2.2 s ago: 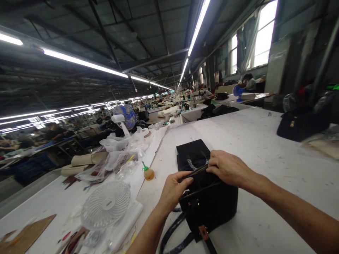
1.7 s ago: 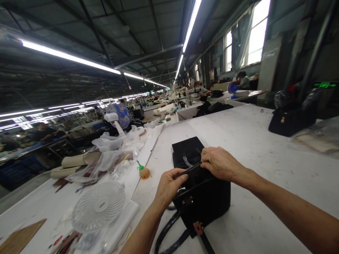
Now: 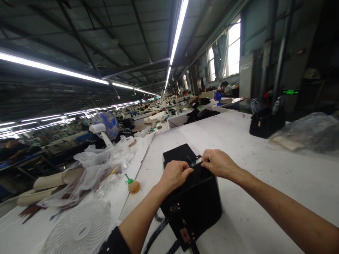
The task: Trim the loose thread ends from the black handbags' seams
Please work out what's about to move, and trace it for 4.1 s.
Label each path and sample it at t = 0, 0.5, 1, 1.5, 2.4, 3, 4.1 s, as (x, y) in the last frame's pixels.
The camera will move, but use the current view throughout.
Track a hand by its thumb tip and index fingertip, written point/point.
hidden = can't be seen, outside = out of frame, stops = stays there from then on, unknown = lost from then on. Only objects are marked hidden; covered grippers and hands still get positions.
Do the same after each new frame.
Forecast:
black handbag with gold hardware: (193, 202) (200, 208) (202, 209) (204, 208) (201, 208) (200, 208) (219, 199)
left hand: (192, 170)/(189, 175) (189, 178)/(185, 183) (195, 176)/(190, 179) (201, 170)/(197, 177) (199, 166)/(198, 170) (198, 162)/(199, 166) (180, 169)/(182, 160)
right hand: (205, 164)/(206, 166) (209, 163)/(208, 166) (210, 161)/(209, 164) (213, 164)/(209, 165) (205, 167)/(201, 159) (217, 173)/(213, 169) (244, 177)/(240, 170)

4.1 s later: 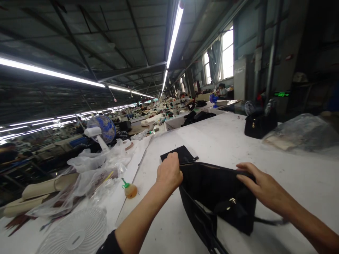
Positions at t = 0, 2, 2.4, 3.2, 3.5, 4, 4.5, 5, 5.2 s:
black handbag with gold hardware: (216, 200) (209, 181) (208, 188) (208, 186) (208, 186) (208, 188) (207, 185) (202, 189) (202, 189)
right hand: (239, 177)/(236, 170) (224, 163)/(222, 161) (223, 164)/(222, 164) (226, 172)/(219, 161) (227, 172)/(220, 165) (229, 166)/(226, 165) (229, 169)/(228, 169) (225, 170)/(224, 173) (224, 168)/(223, 171)

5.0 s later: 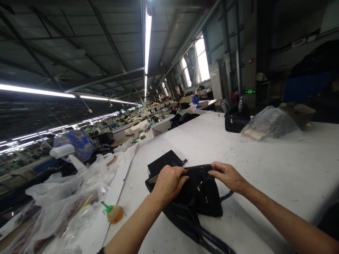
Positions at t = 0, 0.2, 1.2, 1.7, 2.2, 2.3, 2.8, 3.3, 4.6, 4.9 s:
black handbag with gold hardware: (190, 197) (190, 197) (189, 197) (187, 198) (183, 197) stops
left hand: (188, 177)/(186, 178) (187, 175)/(185, 179) (188, 178)/(184, 179) (180, 171)/(180, 174) (179, 170)/(179, 173) (179, 170)/(179, 173) (180, 169)/(179, 173) (181, 169)/(179, 173) (178, 169)/(177, 173) (178, 168)/(177, 173)
right hand: (210, 172)/(210, 174) (209, 170)/(209, 172) (208, 169)/(210, 173) (207, 170)/(212, 174) (201, 170)/(199, 163) (200, 169)/(199, 165) (200, 167)/(199, 167) (200, 166)/(200, 169) (193, 166)/(190, 166) (193, 164)/(192, 168)

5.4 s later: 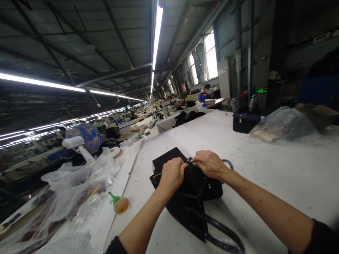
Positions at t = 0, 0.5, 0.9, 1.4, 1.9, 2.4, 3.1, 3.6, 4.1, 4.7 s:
black handbag with gold hardware: (190, 193) (188, 193) (189, 192) (189, 194) (189, 192) (189, 191) (189, 189) (190, 190) (195, 191) (198, 188)
left hand: (186, 164)/(184, 169) (179, 168)/(179, 170) (179, 167)/(178, 170) (179, 168)/(176, 168) (168, 172)/(169, 170) (169, 171)/(168, 172) (167, 168)/(166, 172) (168, 168)/(166, 171) (161, 179)/(162, 170) (169, 167)/(167, 169)
right hand: (194, 163)/(194, 165) (194, 162)/(194, 164) (194, 163)/(194, 165) (186, 165)/(187, 166) (187, 162)/(188, 164) (186, 162)/(187, 164) (184, 163)/(184, 164) (176, 166)/(178, 167) (182, 165)/(183, 165) (182, 163)/(184, 164)

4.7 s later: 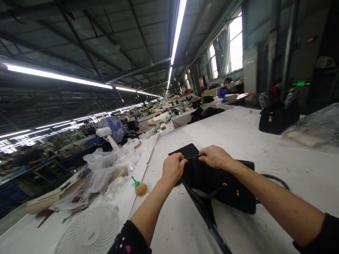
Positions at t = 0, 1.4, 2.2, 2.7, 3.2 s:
left hand: (187, 160)/(184, 162) (184, 160)/(182, 161) (181, 169)/(184, 163) (180, 171)/(185, 162) (180, 174)/(184, 164)
right hand: (200, 158)/(202, 159) (194, 157)/(195, 158) (195, 159)/(196, 159) (191, 157)/(193, 159) (184, 163)/(187, 163)

